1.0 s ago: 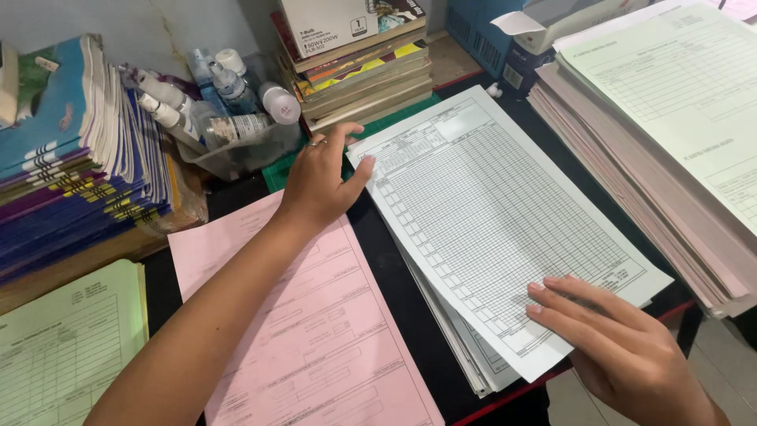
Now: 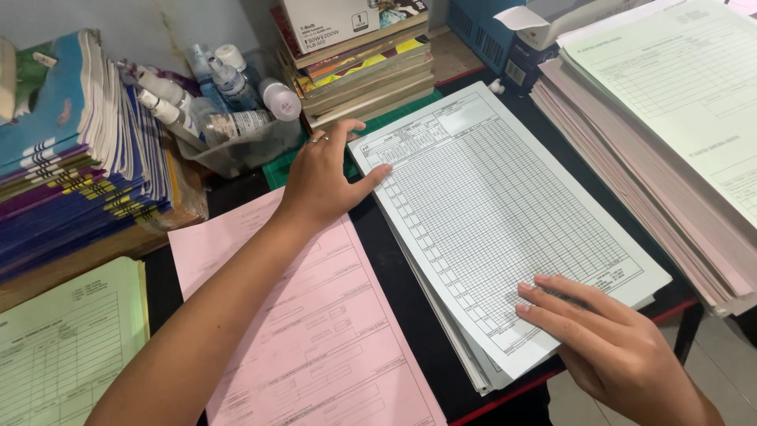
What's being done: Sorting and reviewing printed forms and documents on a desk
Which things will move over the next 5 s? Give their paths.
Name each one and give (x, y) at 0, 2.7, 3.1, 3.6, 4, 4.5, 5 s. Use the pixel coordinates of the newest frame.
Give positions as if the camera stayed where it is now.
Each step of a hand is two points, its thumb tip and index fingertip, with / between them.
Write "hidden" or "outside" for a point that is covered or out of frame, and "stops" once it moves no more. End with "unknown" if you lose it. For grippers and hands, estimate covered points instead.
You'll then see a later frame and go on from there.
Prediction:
light green receipt form: (695, 109) (720, 140) (493, 245) outside outside outside outside
left hand: (390, 169)/(363, 127) (412, 182)/(410, 133) (445, 240)/(444, 179) outside/(27, 377) outside outside outside
right hand: (554, 327)/(521, 310) (756, 298)/outside outside/(454, 416) (317, 339)/(232, 297) (131, 376)/(68, 380) (129, 374)/(136, 359) (137, 360)/(161, 342)

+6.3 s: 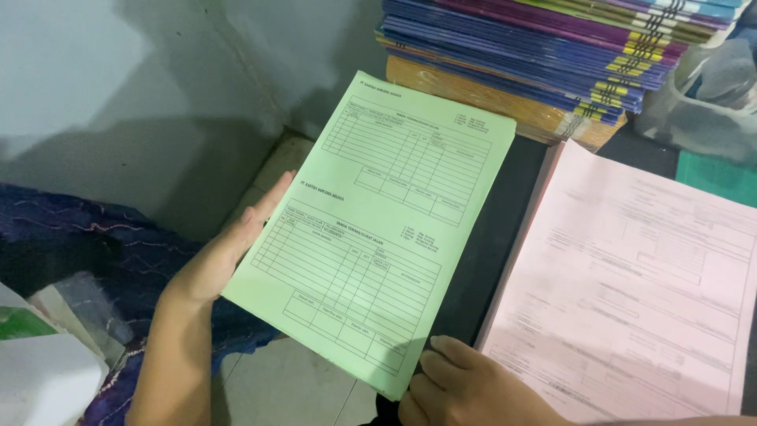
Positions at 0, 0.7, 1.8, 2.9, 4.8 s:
light green receipt form: (375, 222) (389, 221) outside stops
left hand: (252, 211)/(293, 177) (251, 212)/(290, 178) (443, 344)/(453, 254) outside/(557, 331) (681, 395)/outside
right hand: (408, 395)/(419, 398) (466, 268)/(496, 271) outside/(743, 384) outside unknown

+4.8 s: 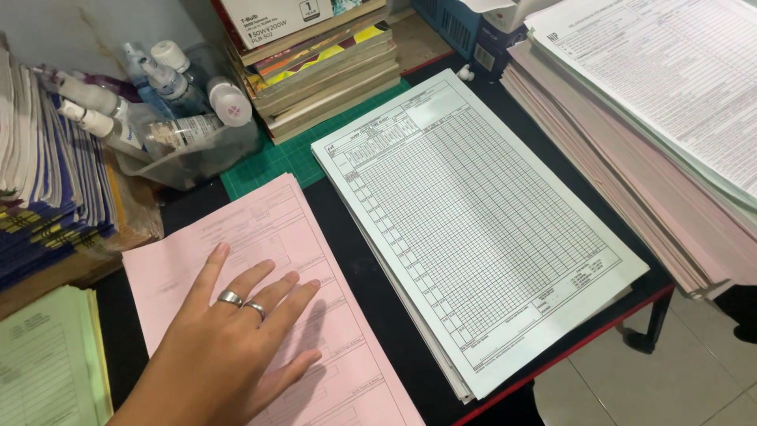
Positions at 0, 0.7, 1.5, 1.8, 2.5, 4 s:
white checklist form: (674, 89) (707, 117) (474, 220) (519, 227) (481, 241) (482, 229)
pale blue grid form: hidden (684, 89) (684, 89) (684, 89) (684, 89) (755, 120)
left hand: (318, 356)/(312, 285) (342, 324)/(340, 254) (375, 303)/(382, 224) (378, 305)/(374, 216) (344, 251)/(311, 154) (355, 229)/(360, 160)

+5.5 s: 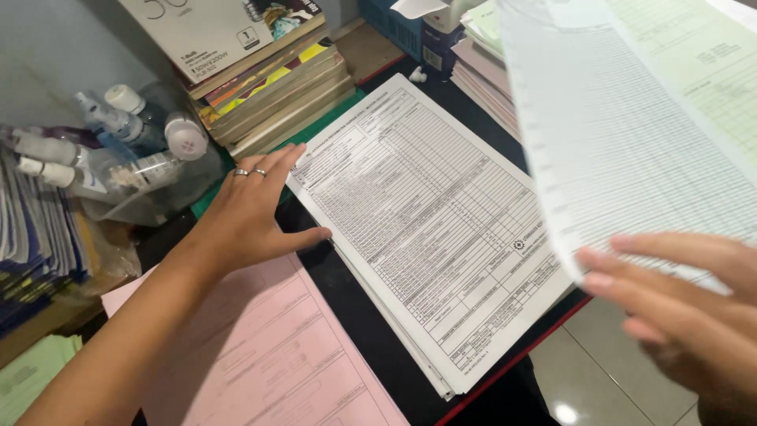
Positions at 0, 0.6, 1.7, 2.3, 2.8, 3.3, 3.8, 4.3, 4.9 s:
pale blue grid form: (615, 148) (432, 218) (424, 226) (431, 228) (174, 300) stops
light green receipt form: (704, 65) (704, 65) (704, 65) (704, 65) (704, 65) (538, 140) outside outside outside
left hand: (327, 236)/(301, 148) (323, 233)/(280, 134) (311, 222)/(268, 117) (315, 225)/(277, 119) (297, 235)/(280, 140) outside/(222, 314) outside/(100, 401) outside outside
right hand: (641, 317)/(599, 271) (439, 352)/(432, 329) (519, 361)/(508, 240) (527, 339)/(522, 220) (536, 354)/(567, 273) (552, 299)/(532, 236) outside outside (70, 423)/(73, 420)

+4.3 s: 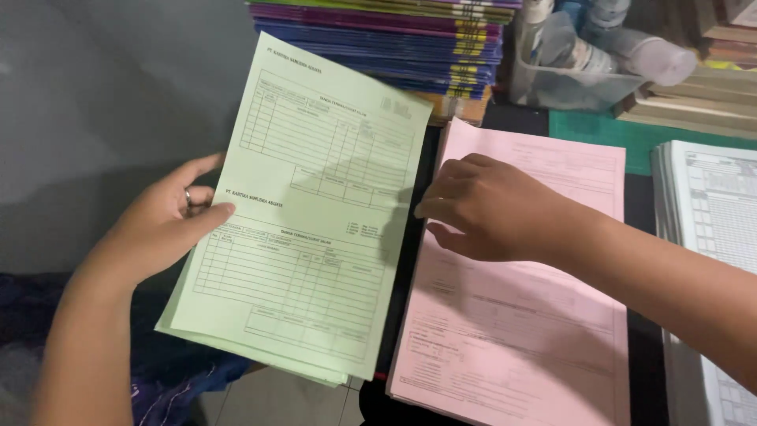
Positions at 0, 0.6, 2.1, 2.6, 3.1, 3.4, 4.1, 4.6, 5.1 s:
light green receipt form: (310, 211) (284, 222) (291, 227) (290, 224) (292, 224) (293, 226) (281, 231) (289, 230) (280, 229)
left hand: (227, 205)/(228, 155) (221, 212)/(204, 164) (221, 224)/(229, 182) (226, 228)/(232, 180) (229, 223)/(231, 178) (228, 231)/(231, 181) (219, 229)/(223, 179) (219, 233)/(221, 183) (222, 229)/(217, 184)
right hand: (432, 227)/(420, 215) (401, 190)/(399, 190) (399, 186)/(421, 194) (390, 282)/(404, 288) (402, 207)/(415, 212) (412, 151)/(423, 152) (379, 249)/(403, 256) (394, 244)/(422, 248) (342, 392)/(356, 367)

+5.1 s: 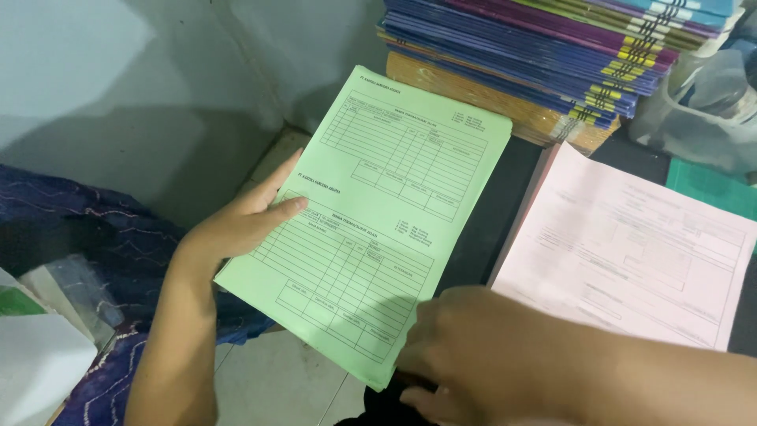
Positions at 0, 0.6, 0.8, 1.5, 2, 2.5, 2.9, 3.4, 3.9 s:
light green receipt form: (371, 215) (365, 219) (362, 215) (402, 227) stops
left hand: (306, 199)/(304, 150) (301, 209)/(307, 152) (301, 197)/(303, 150) (408, 322)/(417, 195) outside/(542, 342) outside/(537, 343) outside/(538, 343) outside/(505, 348) (442, 420)/(497, 348)
right hand: (405, 401)/(417, 376) (533, 198)/(539, 205) (399, 397)/(441, 381) outside/(734, 416) outside outside outside outside outside

